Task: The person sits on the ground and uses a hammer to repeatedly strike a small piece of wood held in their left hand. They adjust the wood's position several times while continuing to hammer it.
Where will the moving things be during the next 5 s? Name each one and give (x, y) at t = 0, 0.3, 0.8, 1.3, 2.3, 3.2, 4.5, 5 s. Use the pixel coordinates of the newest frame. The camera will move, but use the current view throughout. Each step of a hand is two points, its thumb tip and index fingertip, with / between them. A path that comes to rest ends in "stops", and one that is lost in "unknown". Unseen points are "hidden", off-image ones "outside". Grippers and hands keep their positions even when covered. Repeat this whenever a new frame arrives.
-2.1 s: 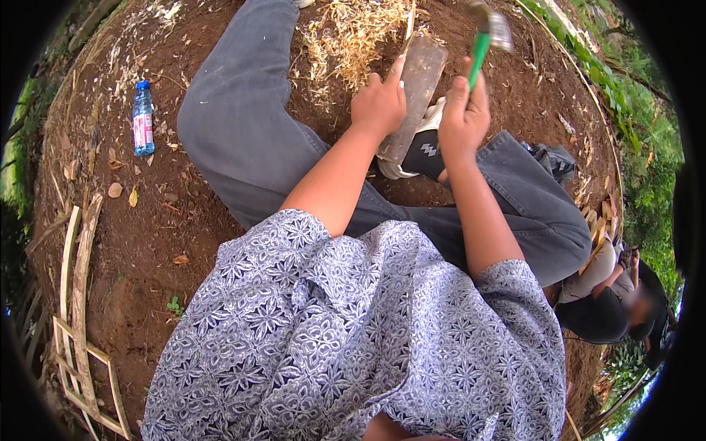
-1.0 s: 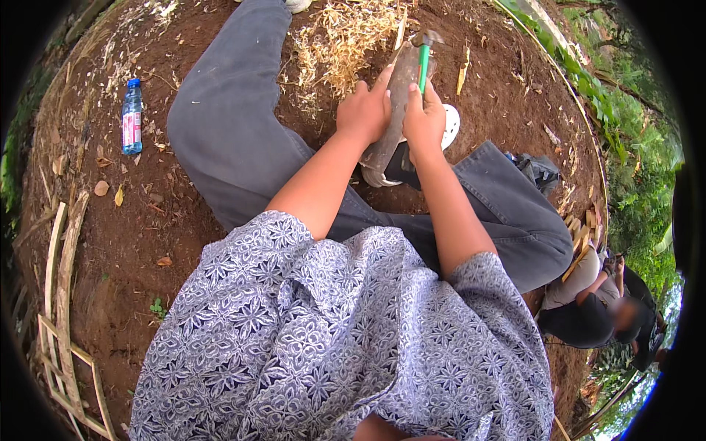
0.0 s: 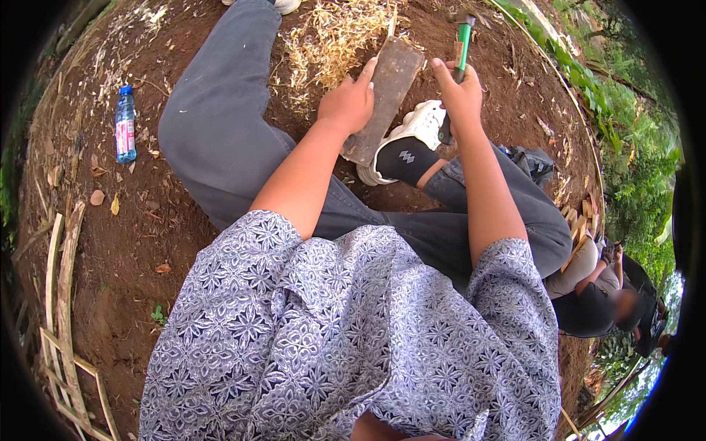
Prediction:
green-handled claw hammer: (459, 64) (436, 60) (448, 74) (441, 67) (439, 80) (463, 49) (444, 71) (443, 70)
left hand: (369, 89)/(372, 62) (376, 93)/(371, 62) (408, 130)/(380, 68) (395, 125)/(374, 71) stops
right hand: (433, 62)/(444, 70) (407, 61)/(425, 69) (419, 72)/(436, 78) (421, 70)/(435, 82) (455, 98)/(456, 86) (477, 67)/(483, 65) (423, 67)/(429, 71) (422, 66)/(429, 69)

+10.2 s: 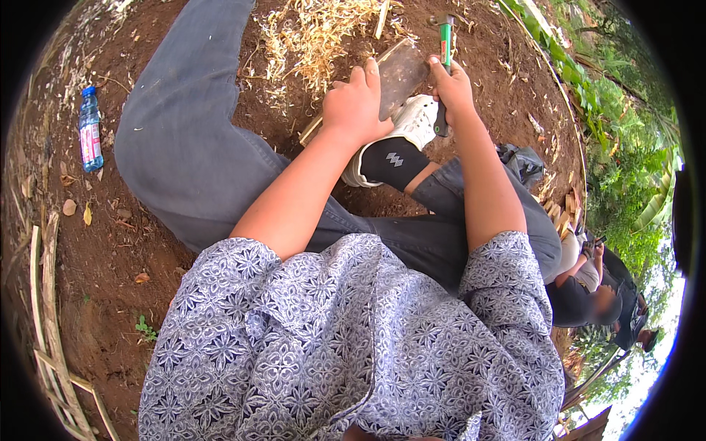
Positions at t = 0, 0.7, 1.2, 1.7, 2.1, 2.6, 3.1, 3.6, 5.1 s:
green-handled claw hammer: (446, 66) (446, 74) (446, 73) (445, 73) (445, 73) (456, 92) (403, 90) (423, 104) (432, 109)
left hand: (385, 121)/(366, 62) (388, 121)/(367, 63) (389, 121)/(367, 63) (388, 120)/(367, 63) (387, 122)/(367, 64) (387, 117)/(362, 59) (369, 110)/(360, 59) (375, 108)/(360, 60) (387, 110)/(359, 59)
right hand: (430, 59)/(429, 62) (421, 69)/(432, 72) (421, 69)/(433, 73) (420, 69)/(432, 73) (422, 70)/(430, 74) (446, 106)/(442, 94) (411, 90)/(396, 82) (432, 97)/(414, 91) (439, 91)/(421, 88)

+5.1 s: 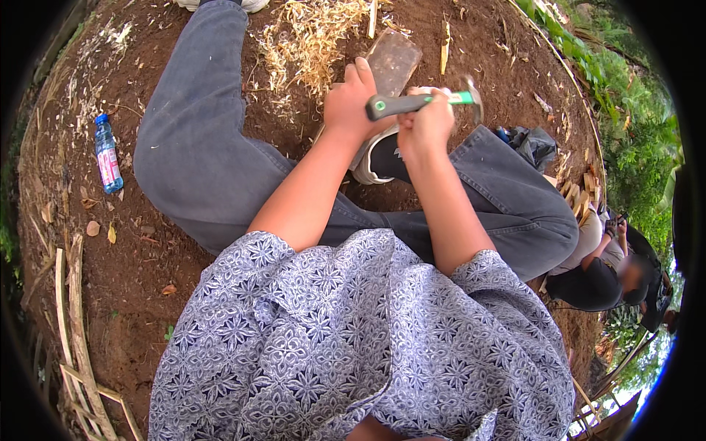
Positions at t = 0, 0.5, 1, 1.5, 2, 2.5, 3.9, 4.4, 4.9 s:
green-handled claw hammer: (432, 100) (396, 83) (395, 95) (436, 48) (421, 66) (447, 48) (435, 54) (434, 46) (415, 30)
right hand: (436, 82)/(419, 82) (407, 74)/(389, 79) (418, 111)/(420, 93) (444, 80)/(445, 63) (442, 101)/(437, 81) (429, 56)/(438, 64) (413, 52)/(420, 54) (418, 38)/(423, 52) (394, 38)/(410, 44)

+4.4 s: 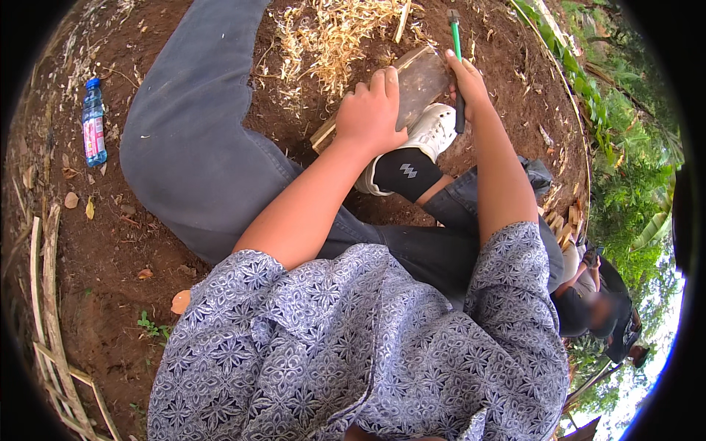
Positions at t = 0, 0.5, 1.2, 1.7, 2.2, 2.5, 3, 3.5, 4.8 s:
green-handled claw hammer: (459, 64) (444, 43) (443, 42) (494, 60) (521, 104) (458, 97) (498, 108) (524, 81) (475, 68)
flat brown wooden block: (388, 101) (386, 107) (386, 106) (388, 102) (386, 99) (387, 104) (384, 99) (379, 93) (370, 86)
left hand: (400, 128)/(388, 70) (401, 128)/(391, 72) (400, 129)/(388, 72) (403, 126)/(381, 69) (400, 124)/(378, 66) (402, 128)/(380, 70) (400, 125)/(381, 68) (394, 118)/(375, 65) (379, 107)/(372, 53)
right hand: (445, 53)/(445, 67) (421, 47)/(434, 55) (421, 46)/(431, 52) (487, 56)/(483, 53) (500, 107)/(513, 82) (448, 107)/(464, 81) (463, 116)/(487, 84) (501, 98)/(516, 63) (481, 75)/(473, 40)

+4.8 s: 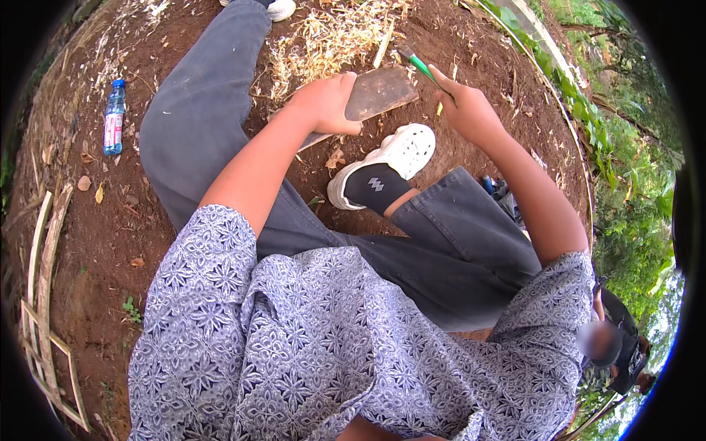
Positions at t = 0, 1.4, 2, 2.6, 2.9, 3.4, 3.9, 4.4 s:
green-handled claw hammer: (434, 79) (426, 74) (423, 78) (419, 87) (431, 71) (443, 97) (443, 108) (449, 100)
flat brown wooden block: (345, 106) (341, 101) (345, 100) (343, 102) (345, 102) (349, 116) (353, 122) (353, 126)
left hand: (352, 124)/(349, 77) (351, 121)/(343, 82) (349, 121)/(345, 78) (351, 121)/(343, 80) (350, 126)/(344, 84) (359, 134)/(352, 86) (360, 147)/(357, 96) (358, 151)/(360, 101)
right hand: (440, 85)/(429, 53) (435, 89)/(425, 54) (429, 85)/(420, 48) (424, 86)/(421, 54) (431, 93)/(434, 59) (445, 113)/(449, 93) (444, 121)/(443, 109) (440, 115)/(445, 121)

